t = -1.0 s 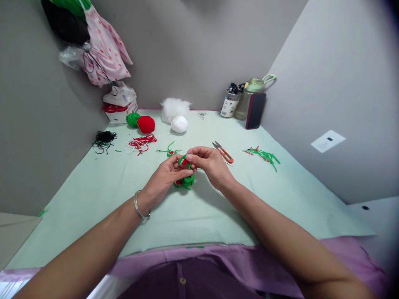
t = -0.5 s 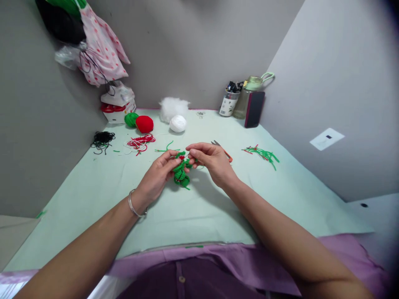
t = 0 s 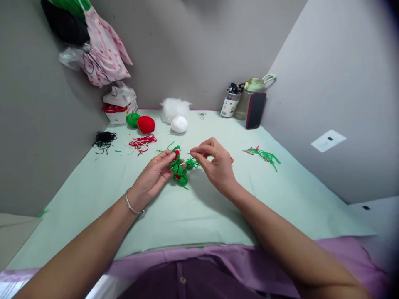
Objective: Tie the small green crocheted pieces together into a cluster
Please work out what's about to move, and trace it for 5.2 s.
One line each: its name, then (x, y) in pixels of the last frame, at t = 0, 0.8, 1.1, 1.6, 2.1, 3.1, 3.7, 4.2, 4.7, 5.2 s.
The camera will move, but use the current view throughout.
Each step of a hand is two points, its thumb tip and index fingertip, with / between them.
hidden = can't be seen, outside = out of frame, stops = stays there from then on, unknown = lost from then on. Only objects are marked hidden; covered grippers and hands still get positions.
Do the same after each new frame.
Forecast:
green and red crocheted cluster: (179, 169) (179, 169) (180, 169) (180, 169) (178, 169) (181, 176) (182, 176) (183, 181) (183, 183) (186, 187)
metal yarn needle: (186, 154) (186, 154) (184, 157) (185, 157) (183, 155) hidden hidden (196, 159) (194, 158) (192, 158)
left hand: (177, 155)/(175, 154) (179, 156)/(175, 153) (181, 158)/(175, 157) (181, 156)/(177, 154) (177, 152)/(175, 153) (182, 158)/(183, 161) (184, 160)/(184, 162) (189, 165)/(186, 167) (189, 167)/(188, 169) (193, 171)/(191, 175)
right hand: (193, 153)/(190, 154) (194, 154)/(190, 157) (190, 158)/(188, 162) (189, 159)/(182, 160) (193, 157)/(186, 159) (186, 162)/(184, 163) (188, 157)/(185, 158) (187, 159)/(187, 164) (186, 160)/(187, 163) (190, 151)/(194, 154)

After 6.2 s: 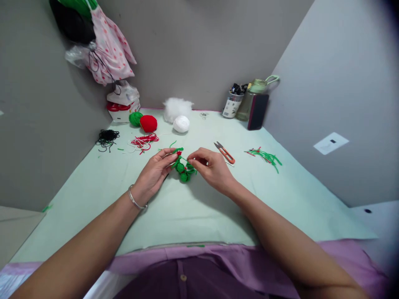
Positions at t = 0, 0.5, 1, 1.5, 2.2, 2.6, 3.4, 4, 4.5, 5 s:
green and red crocheted cluster: (181, 168) (185, 169) (182, 168) (182, 169) (184, 176) (185, 182) (184, 188) (186, 188) (183, 182) (184, 181)
orange thread snips: (226, 153) (226, 153) (226, 153) (226, 153) (226, 153) (226, 153) (226, 153) (225, 152) (224, 152) (223, 144)
metal yarn needle: (189, 159) (190, 160) hidden hidden hidden hidden hidden hidden (206, 175) (206, 175)
left hand: (179, 155)/(177, 151) (183, 158)/(179, 155) (181, 155)/(177, 153) (184, 158)/(180, 156) (191, 166)/(191, 168) (192, 167)/(190, 170) (199, 175)/(191, 179) (195, 174)/(193, 172) (189, 165)/(190, 161) (189, 164)/(192, 158)
right hand: (191, 161)/(188, 164) (191, 162)/(189, 164) (188, 161)/(184, 161) (185, 161)/(186, 162) (188, 161)/(189, 165) (197, 150)/(197, 157) (196, 150)/(201, 154) (211, 138)/(215, 140) (219, 150)/(217, 155) (229, 146)/(223, 144)

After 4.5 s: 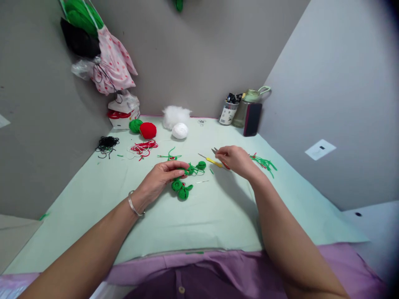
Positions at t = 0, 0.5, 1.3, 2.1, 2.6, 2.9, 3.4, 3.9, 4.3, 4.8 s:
green and red crocheted cluster: (181, 188) (183, 187) (185, 189) (184, 189) (185, 189) (185, 189) (183, 181) (181, 179) (186, 178) (181, 177)
orange thread snips: (221, 158) (220, 150) (198, 171) (198, 171) (196, 172) (201, 161) (210, 164) (224, 168) stops
left hand: (187, 171)/(189, 167) (187, 170)/(191, 165) (190, 177)/(192, 159) (190, 175)/(192, 158) (190, 175)/(191, 158) (189, 173)/(190, 156) (183, 165)/(185, 152) (174, 156)/(176, 149) (177, 165)/(177, 151) (176, 156)/(172, 158)
right hand: (216, 157)/(214, 161) (226, 152)/(220, 151) (194, 169)/(202, 178) (193, 169)/(202, 178) (193, 170)/(198, 177) (199, 158)/(203, 168) (201, 159)/(200, 163) (178, 183)/(178, 183) (182, 174)/(181, 178) (176, 188)/(180, 186)

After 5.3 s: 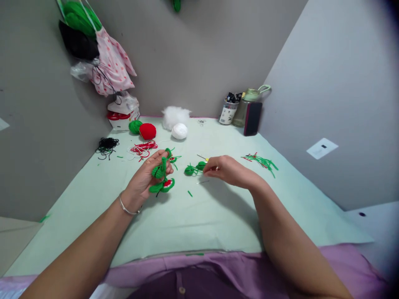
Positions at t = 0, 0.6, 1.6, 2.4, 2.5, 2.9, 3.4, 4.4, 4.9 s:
green and red crocheted cluster: (162, 175) (174, 185) (180, 198) stops
green crocheted ball with yarn tail: (190, 170) (190, 170) (190, 170) (187, 172) (185, 171) (182, 174) (177, 177) hidden hidden
metal yarn needle: (204, 181) hidden hidden hidden hidden hidden hidden hidden (193, 157)
left hand: (169, 154)/(164, 159) (184, 167)/(181, 170) (186, 172)/(190, 174) (187, 170)/(189, 166) (185, 170)/(187, 166) (186, 168)/(183, 167) (184, 163)/(187, 173) (183, 168)/(191, 163) (177, 164)/(183, 152)
right hand: (207, 173)/(205, 177) (207, 177)/(204, 180) (201, 172)/(197, 177) (204, 155)/(201, 161) (208, 152)/(205, 157) (193, 163)/(192, 169) (186, 168)/(186, 174) (189, 161)/(191, 165) (194, 155)/(193, 158)

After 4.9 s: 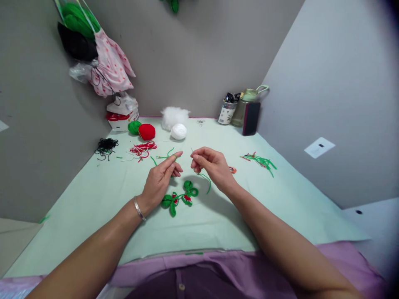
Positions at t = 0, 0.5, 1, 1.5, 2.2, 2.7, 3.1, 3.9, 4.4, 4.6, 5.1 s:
metal yarn needle: (192, 157) (183, 165) (184, 163) (184, 164) (184, 165) (184, 166) hidden hidden (185, 164) (181, 165) (181, 167)
left hand: (176, 163)/(182, 152) (180, 166)/(187, 157) (181, 167)/(190, 157) (181, 167)/(189, 157) (182, 169)/(189, 157) (180, 169)/(189, 158) (180, 170)/(189, 161) (180, 171)/(189, 164) (179, 168)/(184, 167) (179, 165)/(179, 166) (179, 164)/(179, 168)
right hand: (193, 155)/(192, 158) (185, 165)/(185, 171) (187, 164)/(185, 168) (187, 165)/(185, 169) (186, 165)/(184, 169) (187, 166)/(184, 170) (187, 166)/(185, 170) (186, 168)/(186, 170) (186, 166)/(187, 169) (183, 167)/(184, 171) (183, 169)/(182, 171)

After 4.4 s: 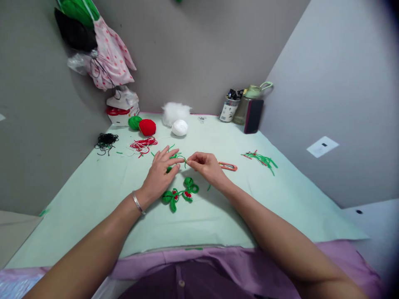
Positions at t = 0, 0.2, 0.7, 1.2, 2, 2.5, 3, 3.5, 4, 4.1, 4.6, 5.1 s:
green and red crocheted cluster: (180, 194) (180, 194) (180, 194) (180, 194) (180, 194) (180, 194) (180, 194) (180, 194) (180, 194) (180, 194) (180, 194) (180, 181)
green crocheted ball with yarn tail: (170, 169) (171, 172) (171, 173) (181, 166) (182, 166) (175, 171) (173, 167) (178, 174) (183, 174) (183, 174) (196, 170) (192, 172)
metal yarn needle: (186, 161) (182, 162) (182, 163) (185, 160) (188, 157) (186, 160) (188, 156) (205, 143) (209, 140) (209, 139) (213, 135) (208, 136)
left hand: (180, 165)/(185, 164) (180, 162)/(180, 163) (180, 161)/(180, 165) (175, 162)/(173, 165) (171, 159)/(170, 163) (179, 160)/(177, 161) (188, 167)/(184, 154) (191, 175)/(191, 167) (188, 167)/(186, 157) (186, 164)/(183, 164) (190, 186)/(182, 190) (186, 167)/(185, 176)
right hand: (187, 162)/(188, 166) (185, 163)/(185, 167) (184, 165)/(183, 168) (188, 162)/(188, 165) (192, 158)/(191, 162) (190, 161)/(189, 164) (190, 156)/(191, 160) (206, 142)/(208, 146) (189, 155)/(192, 160) (185, 160)/(188, 163) (209, 140)/(203, 142) (208, 141)/(205, 145)

